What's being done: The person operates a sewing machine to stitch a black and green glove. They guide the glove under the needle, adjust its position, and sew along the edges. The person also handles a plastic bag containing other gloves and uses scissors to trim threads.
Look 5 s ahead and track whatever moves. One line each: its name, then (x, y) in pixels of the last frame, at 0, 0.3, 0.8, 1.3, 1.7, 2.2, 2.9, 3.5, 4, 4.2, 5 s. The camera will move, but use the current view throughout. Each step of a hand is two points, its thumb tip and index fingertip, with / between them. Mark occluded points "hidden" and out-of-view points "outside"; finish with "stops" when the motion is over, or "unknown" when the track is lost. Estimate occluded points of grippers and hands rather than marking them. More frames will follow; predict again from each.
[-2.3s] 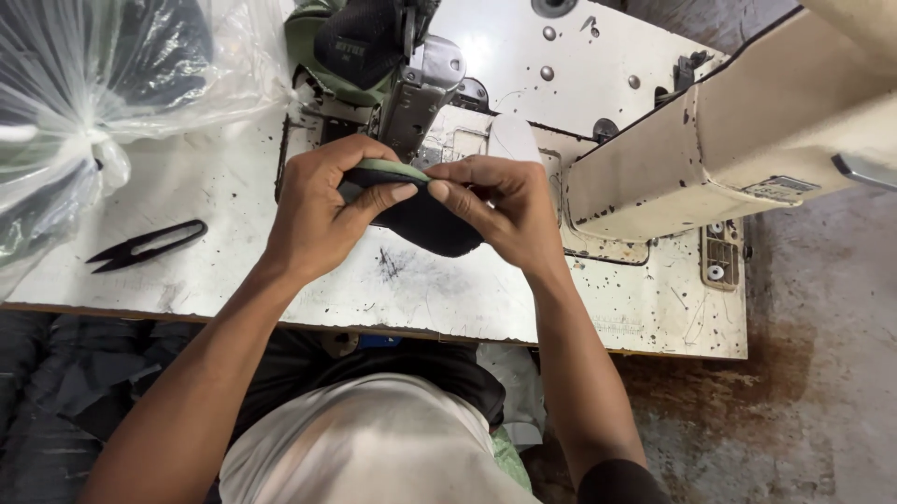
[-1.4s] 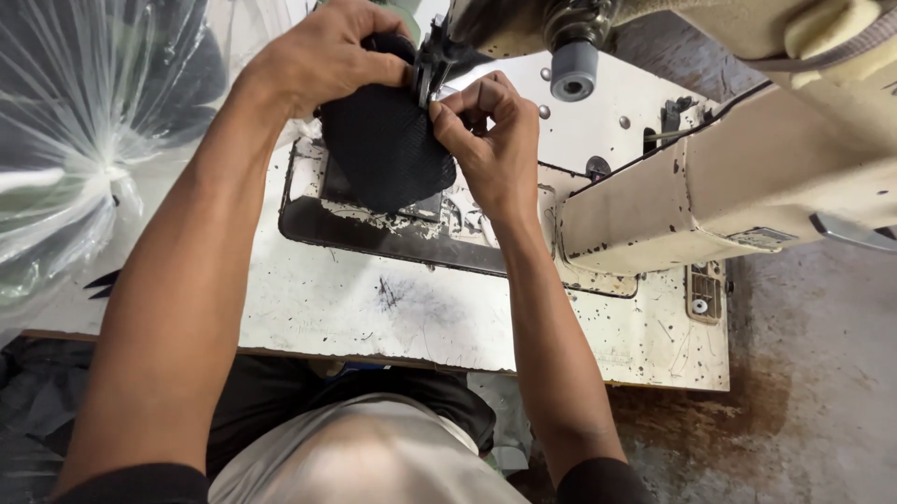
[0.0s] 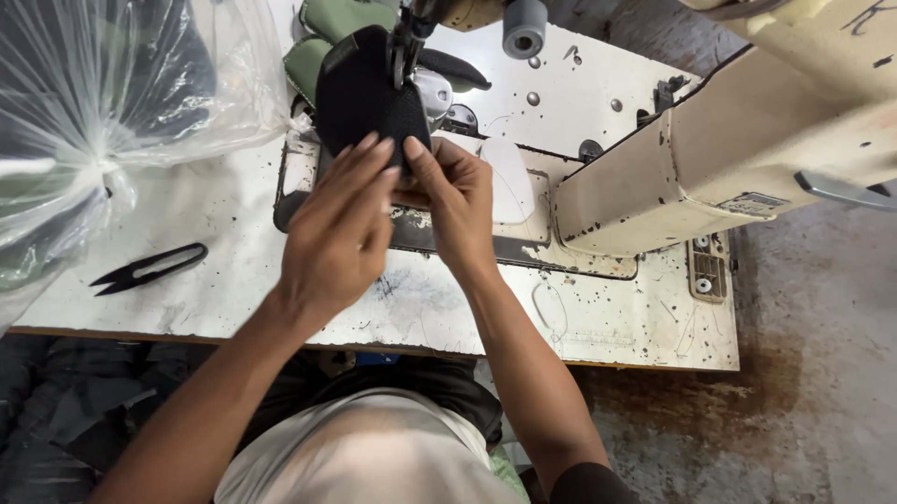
black and green padded fabric piece: (370, 105) (366, 111) (367, 76) (365, 67) (344, 84) (380, 75) (363, 94) (370, 44) (375, 53) (393, 60) (393, 60)
bunch of green and black stitched pieces: (329, 35) (329, 35) (329, 35) (329, 35) (329, 35) (329, 35) (329, 35) (329, 35) (348, 4) (350, 5) outside
clear plastic bag of glove pieces: (112, 119) (112, 119) (112, 119) (112, 119) (112, 119) (112, 119) (112, 119) (112, 119) (112, 119) (112, 119) (91, 113)
metal sewing machine lever: (844, 190) (844, 190) (819, 178) (805, 185) (808, 183) (806, 203) (820, 177) (767, 206) (838, 190) (832, 188) (829, 186)
left hand: (380, 198)/(379, 157) (375, 150)/(387, 117) (372, 122)/(379, 87) (373, 84)/(381, 66) (385, 109)/(381, 80) (349, 90)/(320, 89) (376, 128)/(364, 110) (393, 72)/(371, 51) outside/(367, 13) (399, 24)/(403, 39) (218, 150)/(133, 119)
right hand: (423, 143)/(402, 160) (418, 151)/(396, 167) (784, 191)/(811, 176) (784, 203)/(801, 186) (790, 204)/(806, 188) (784, 211)/(798, 199) (796, 193)/(816, 175) (769, 208)/(765, 203) (815, 209)/(818, 182) (797, 197)/(818, 180) (304, 162)/(258, 137)

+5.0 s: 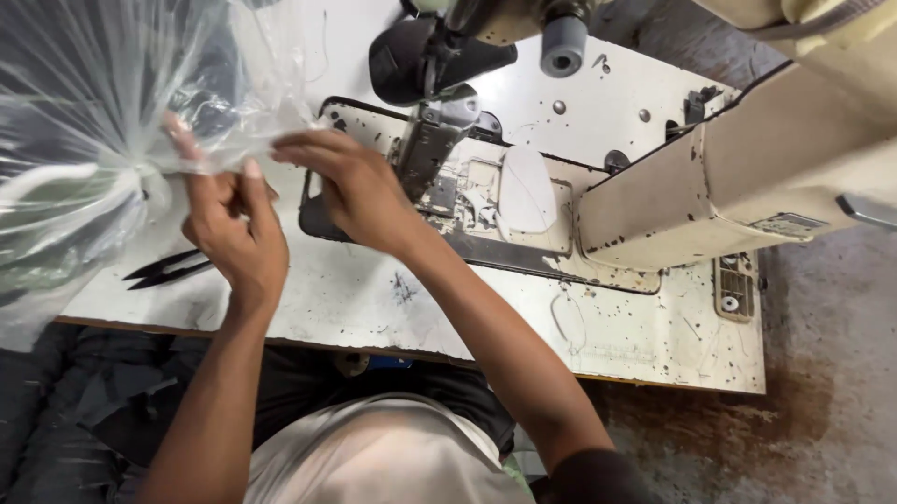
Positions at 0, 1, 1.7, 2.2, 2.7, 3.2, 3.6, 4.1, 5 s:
black and green padded fabric piece: hidden (275, 150) (455, 225) (437, 224) (431, 238) (435, 244) (421, 220) (418, 149) (406, 106)
black and green padded fabric piece: hidden (293, 124) (524, 203) stops
clear plastic bag of glove pieces: (129, 126) (129, 134) (162, 124) stops
left hand: (248, 164)/(169, 135) (240, 189)/(176, 143) (431, 232)/(416, 187) (393, 215)/(402, 218) (425, 242)/(411, 220) (436, 235)/(431, 217) (430, 202)/(415, 191) (417, 92)/(413, 84) (441, 180)/(443, 130)
right hand: (331, 177)/(287, 153) (290, 165)/(289, 146) (524, 242)/(570, 204) (484, 267)/(490, 229) (468, 257)/(469, 236) (472, 244)/(462, 221) (463, 202)/(459, 202) (452, 116)/(463, 127) (449, 184)/(448, 166)

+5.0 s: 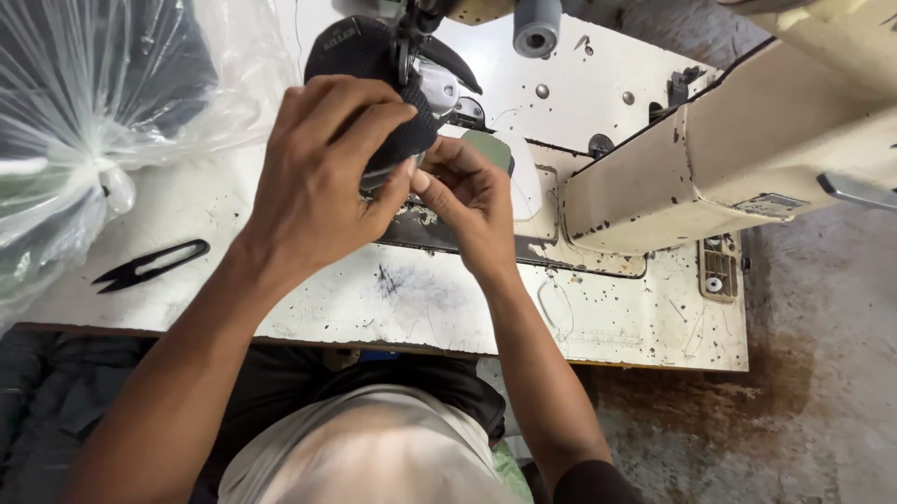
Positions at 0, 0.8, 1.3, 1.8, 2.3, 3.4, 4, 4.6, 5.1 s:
black and green padded fabric piece: (367, 91) (369, 99) (371, 116) (365, 97) (367, 83) (340, 54) (366, 110) (371, 56) (374, 47)
metal sewing machine lever: (858, 192) (858, 192) (858, 192) (846, 190) (836, 189) (840, 189) (840, 181) (845, 186) (875, 190)
left hand: (409, 169)/(406, 116) (391, 177)/(411, 155) (345, 155)/(360, 123) (371, 146)/(378, 103) (370, 122)/(377, 78) (416, 95)/(380, 44) (353, 153)/(347, 131) (377, 79)/(367, 64) (389, 77)/(346, 29)
right hand: (419, 173)/(418, 154) (434, 160)/(421, 168) (414, 152)/(396, 157) (731, 198)/(783, 177) (806, 230)/(847, 207) (824, 216)/(837, 191) (818, 213)/(840, 174) (822, 207)/(832, 187) (681, 207)/(681, 187)

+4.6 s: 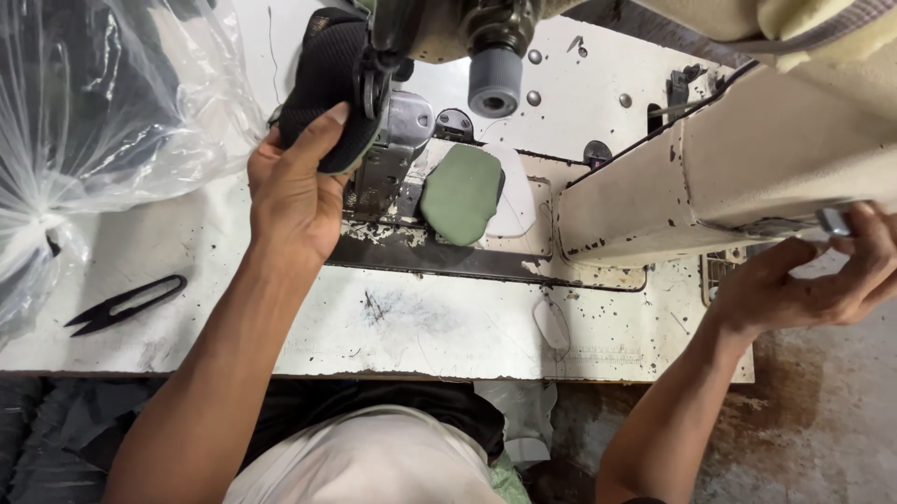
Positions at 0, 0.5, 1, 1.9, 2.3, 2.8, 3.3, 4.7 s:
black and green padded fabric piece: (331, 95) (333, 87) (342, 29) stops
black and green padded fabric piece: (461, 195) (461, 195) (462, 202) (392, 296) (366, 227) (345, 169) (327, 142) (299, 108)
metal sewing machine lever: (852, 221) (887, 228) (887, 228) (887, 228) (887, 228) (887, 228) (887, 228) (853, 215)
left hand: (340, 116)/(332, 98) (353, 114)/(306, 63) (434, 253)/(424, 244) (389, 272)/(364, 240) (372, 184)/(346, 172) (351, 82)/(348, 74) (361, 166)/(354, 138) (341, 147)/(337, 123)
right hand: (828, 241)/(839, 220) (674, 237)/(674, 216) (478, 209)/(503, 189) (416, 291)/(423, 256) (410, 196)/(406, 184) (389, 126)/(400, 134) (427, 132)/(433, 135) (826, 228)/(854, 209)

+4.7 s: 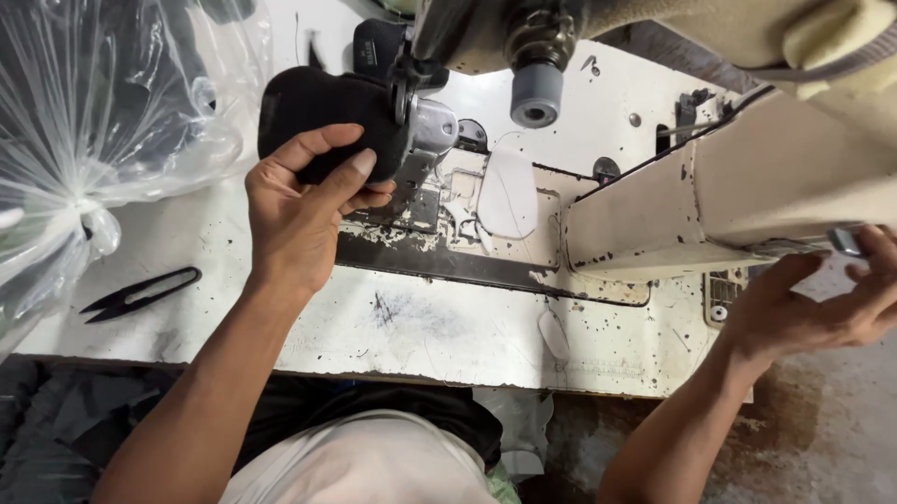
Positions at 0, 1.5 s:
black and green padded fabric piece: (334, 123) (363, 110)
metal sewing machine lever: (861, 242) (843, 256)
left hand: (368, 161)/(363, 137) (368, 125)/(356, 109)
right hand: (835, 255)/(861, 237) (830, 263)/(826, 248)

